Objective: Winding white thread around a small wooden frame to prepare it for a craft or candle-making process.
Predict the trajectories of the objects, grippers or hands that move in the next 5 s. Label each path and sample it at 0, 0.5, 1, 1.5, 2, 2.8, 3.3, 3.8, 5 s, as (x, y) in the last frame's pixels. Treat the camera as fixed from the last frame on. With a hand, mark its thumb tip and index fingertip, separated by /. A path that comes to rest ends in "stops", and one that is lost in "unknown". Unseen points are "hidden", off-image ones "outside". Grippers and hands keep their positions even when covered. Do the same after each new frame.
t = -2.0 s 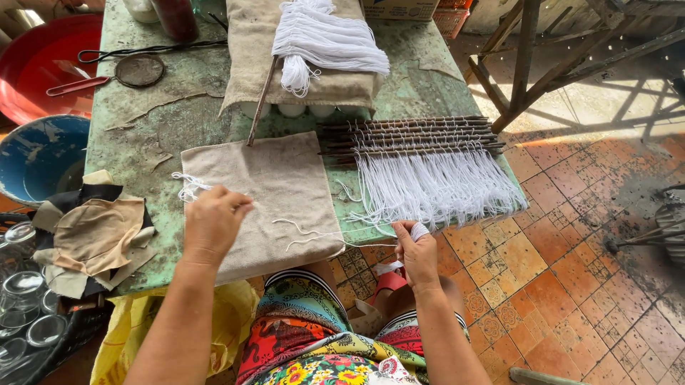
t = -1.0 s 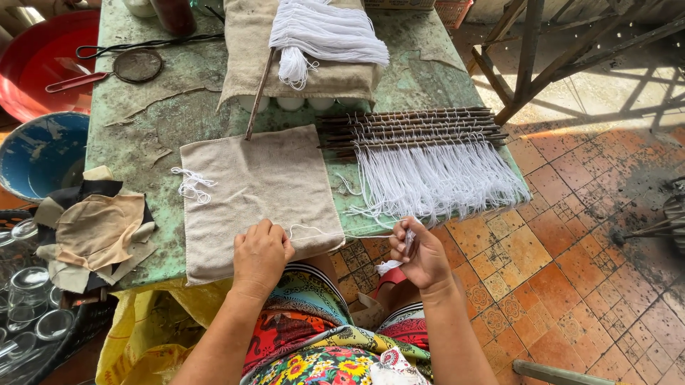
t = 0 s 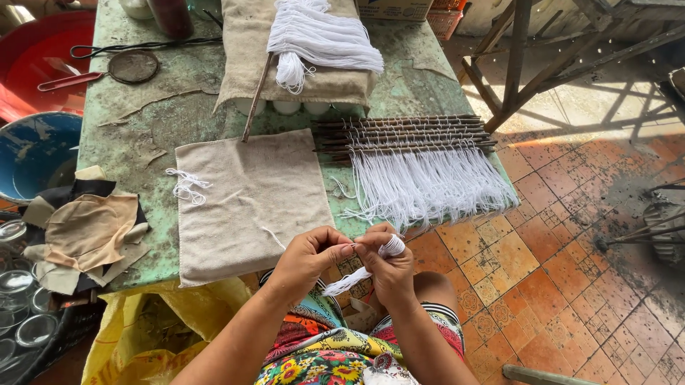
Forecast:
bundle of white threads: (387, 251) (372, 247) (384, 245) (390, 250) (433, 269) (359, 221) (393, 246) (473, 246) (361, 249)
single white thread strand: (310, 247) (336, 238) (345, 246) (363, 252) (395, 243) hidden hidden hidden hidden
tangled white thread: (188, 186) (188, 186) (188, 186) (188, 186) (188, 186) (306, 213) (274, 208) (214, 176) (210, 189)
single white thread strand: hidden hidden hidden hidden hidden hidden (345, 211) (405, 236) (327, 268)
left hand: (354, 245)/(354, 244) (339, 235)/(337, 233) (349, 249)/(347, 249) (349, 252)/(349, 247) (270, 219)/(274, 220) (304, 209)/(305, 210) (254, 200)/(260, 204) (196, 172)/(197, 173) (338, 228)/(335, 228)
right hand: (358, 244)/(358, 240) (347, 243)/(348, 242) (354, 242)/(357, 236) (392, 246)/(385, 261) (479, 237)/(495, 213) (328, 222)/(332, 199) (429, 209)/(427, 211) (439, 250)/(439, 247) (337, 260)/(334, 259)

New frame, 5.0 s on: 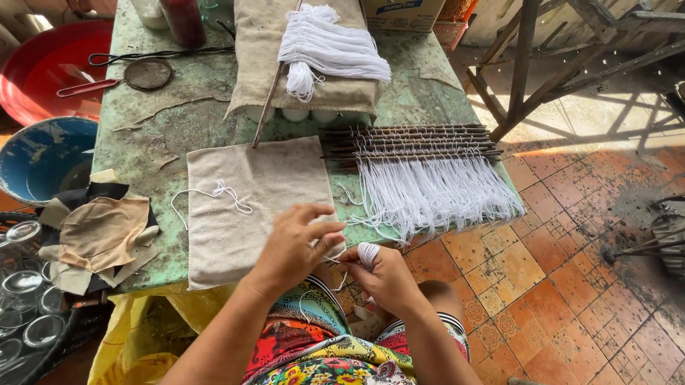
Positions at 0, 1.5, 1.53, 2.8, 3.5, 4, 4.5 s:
bundle of white threads: (367, 255) (396, 234) (395, 234) (381, 222) (364, 227) (385, 226) (343, 254)
single white thread strand: (334, 273) (325, 228) (326, 228) (329, 213) (336, 213) (343, 216) (328, 242)
left hand: (345, 233)/(342, 232) (282, 220)/(279, 220) (283, 220)/(279, 220) (338, 216)/(342, 201) (334, 209)/(333, 206) (343, 220)/(342, 218) (342, 224)/(346, 220)
right hand: (343, 265)/(340, 264) (385, 221)/(382, 223) (385, 222)/(382, 223) (342, 214)/(358, 186) (346, 216)/(342, 215) (350, 221)/(351, 218) (317, 294)/(317, 284)

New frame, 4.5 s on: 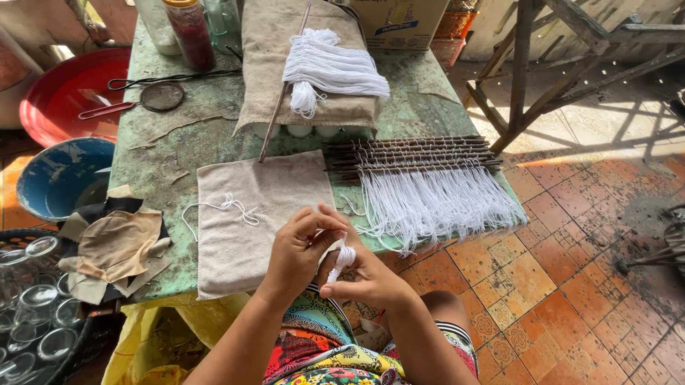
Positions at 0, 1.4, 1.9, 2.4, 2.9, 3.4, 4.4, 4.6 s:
bundle of white threads: (344, 258) (340, 237) (396, 229) (396, 230) (384, 233) (387, 232) (363, 238) (382, 250)
tangled white thread: (227, 206) hidden (282, 229) (323, 230) (296, 225) (315, 222) (295, 234) (302, 223)
left hand: (343, 230)/(346, 226) (336, 229)/(338, 206) (217, 209)/(214, 212) (309, 238)/(301, 229) (257, 203)/(253, 206) (301, 198)/(296, 197) (256, 222)/(253, 222) (258, 222)/(251, 208)
right hand: (319, 296)/(319, 287) (318, 240)/(319, 258) (378, 223)/(374, 224) (376, 221)/(370, 220) (362, 233)/(358, 230) (365, 228)/(361, 225) (343, 242)/(340, 245) (382, 226)/(383, 234)

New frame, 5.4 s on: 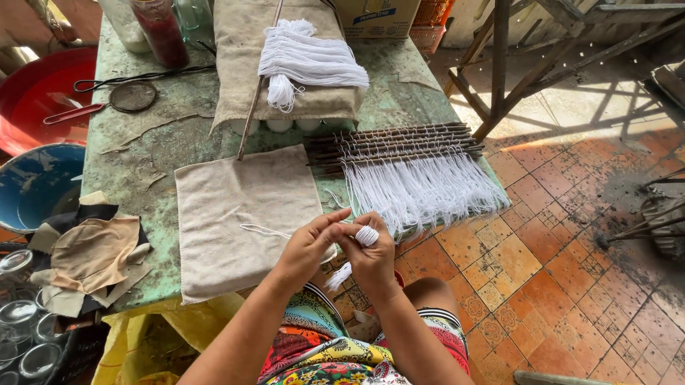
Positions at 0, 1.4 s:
bundle of white threads: (364, 237) (381, 232)
tangled white thread: (280, 232) (341, 235)
left hand: (339, 221)/(349, 207) (348, 230)/(346, 227)
right hand: (333, 230)/(333, 230) (356, 225)/(353, 225)

